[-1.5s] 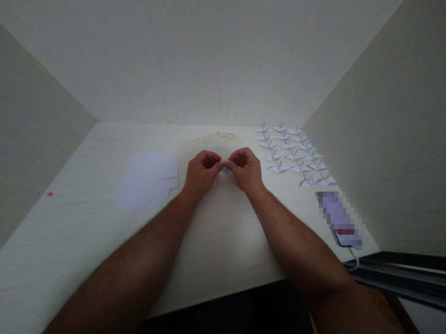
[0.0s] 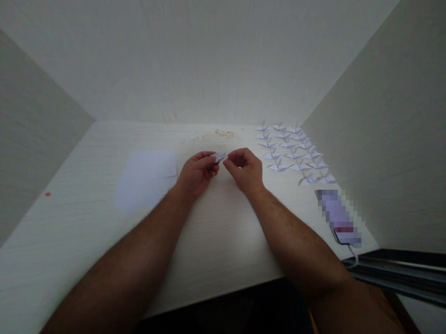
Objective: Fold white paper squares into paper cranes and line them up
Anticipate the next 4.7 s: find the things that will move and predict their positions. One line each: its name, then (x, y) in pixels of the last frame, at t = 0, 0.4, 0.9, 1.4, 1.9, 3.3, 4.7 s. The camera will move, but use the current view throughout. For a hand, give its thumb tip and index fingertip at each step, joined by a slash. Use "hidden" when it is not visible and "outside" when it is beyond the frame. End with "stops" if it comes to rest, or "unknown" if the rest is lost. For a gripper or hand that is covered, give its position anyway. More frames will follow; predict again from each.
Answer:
left hand: (218, 159)/(215, 156) (224, 162)/(218, 159) (227, 165)/(221, 160) (227, 163)/(219, 163) (225, 163)/(221, 160) (225, 162)/(220, 164) (222, 157)/(223, 156)
right hand: (225, 160)/(229, 158) (225, 162)/(228, 161) (228, 161)/(227, 163) (227, 163)/(227, 164) (223, 161)/(226, 162) (224, 163)/(226, 167) (222, 162)/(227, 161)

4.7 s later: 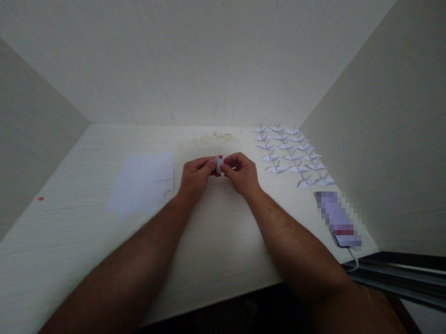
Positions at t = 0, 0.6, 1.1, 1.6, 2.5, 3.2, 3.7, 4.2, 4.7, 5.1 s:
left hand: (220, 160)/(221, 159) (221, 164)/(216, 161) (218, 166)/(212, 163) (217, 163)/(216, 166) (218, 162)/(213, 162) (216, 162)/(214, 163) (216, 163)/(213, 165) (218, 164)/(214, 164) (217, 163)/(215, 166) (216, 163)/(215, 167)

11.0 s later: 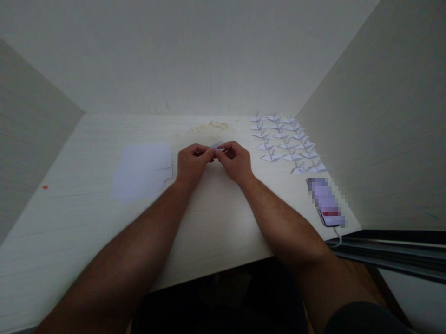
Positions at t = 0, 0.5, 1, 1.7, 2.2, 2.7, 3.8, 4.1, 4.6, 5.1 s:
left hand: (214, 150)/(210, 150) (212, 150)/(208, 148) (215, 152)/(212, 150) (214, 152)/(207, 149) (216, 154)/(211, 147) (216, 153)/(213, 151) (207, 151)/(205, 154) (203, 146)/(207, 149) (201, 140)/(207, 147) (213, 146)/(211, 151)
right hand: (216, 152)/(220, 150) (216, 152)/(218, 153) (215, 153)/(215, 152) (217, 152)/(218, 153) (217, 152)/(221, 140) (218, 151)/(221, 154) (218, 154)/(222, 157) (220, 151)/(223, 154) (223, 148)/(225, 154) (215, 151)/(220, 145)

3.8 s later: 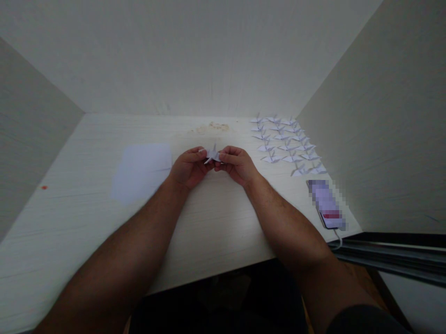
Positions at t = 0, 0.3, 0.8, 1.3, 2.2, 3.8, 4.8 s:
white paper crane: (213, 155) (213, 152) (212, 152) (216, 151) (213, 148) (219, 146) hidden
left hand: (207, 152)/(205, 155) (203, 147)/(208, 150) (202, 141)/(207, 148) (213, 147)/(211, 152) (206, 142)/(204, 149) (211, 150)/(207, 153) (218, 152)/(217, 153)
right hand: (218, 155)/(222, 158) (221, 152)/(223, 155) (224, 149)/(225, 155) (215, 152)/(220, 146) (220, 148)/(222, 150) (226, 147)/(230, 150) unknown

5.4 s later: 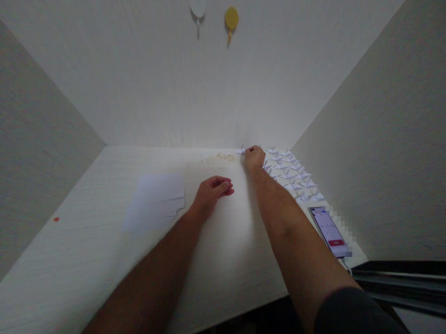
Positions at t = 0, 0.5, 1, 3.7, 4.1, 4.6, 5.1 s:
white paper square: hidden hidden hidden (153, 177) (210, 159) (227, 178) (231, 182)
left hand: (232, 182)/(230, 182) (232, 183)/(230, 183) (231, 182)/(228, 184) (144, 187)/(132, 185) (202, 177)/(192, 181) (218, 182)/(216, 189) (218, 184)/(218, 186)
right hand: (250, 150)/(247, 152) (249, 150)/(246, 152) (240, 161)/(239, 165) (233, 173)/(233, 186) (237, 170)/(232, 183) (235, 174)/(233, 179) (239, 179)/(236, 184)

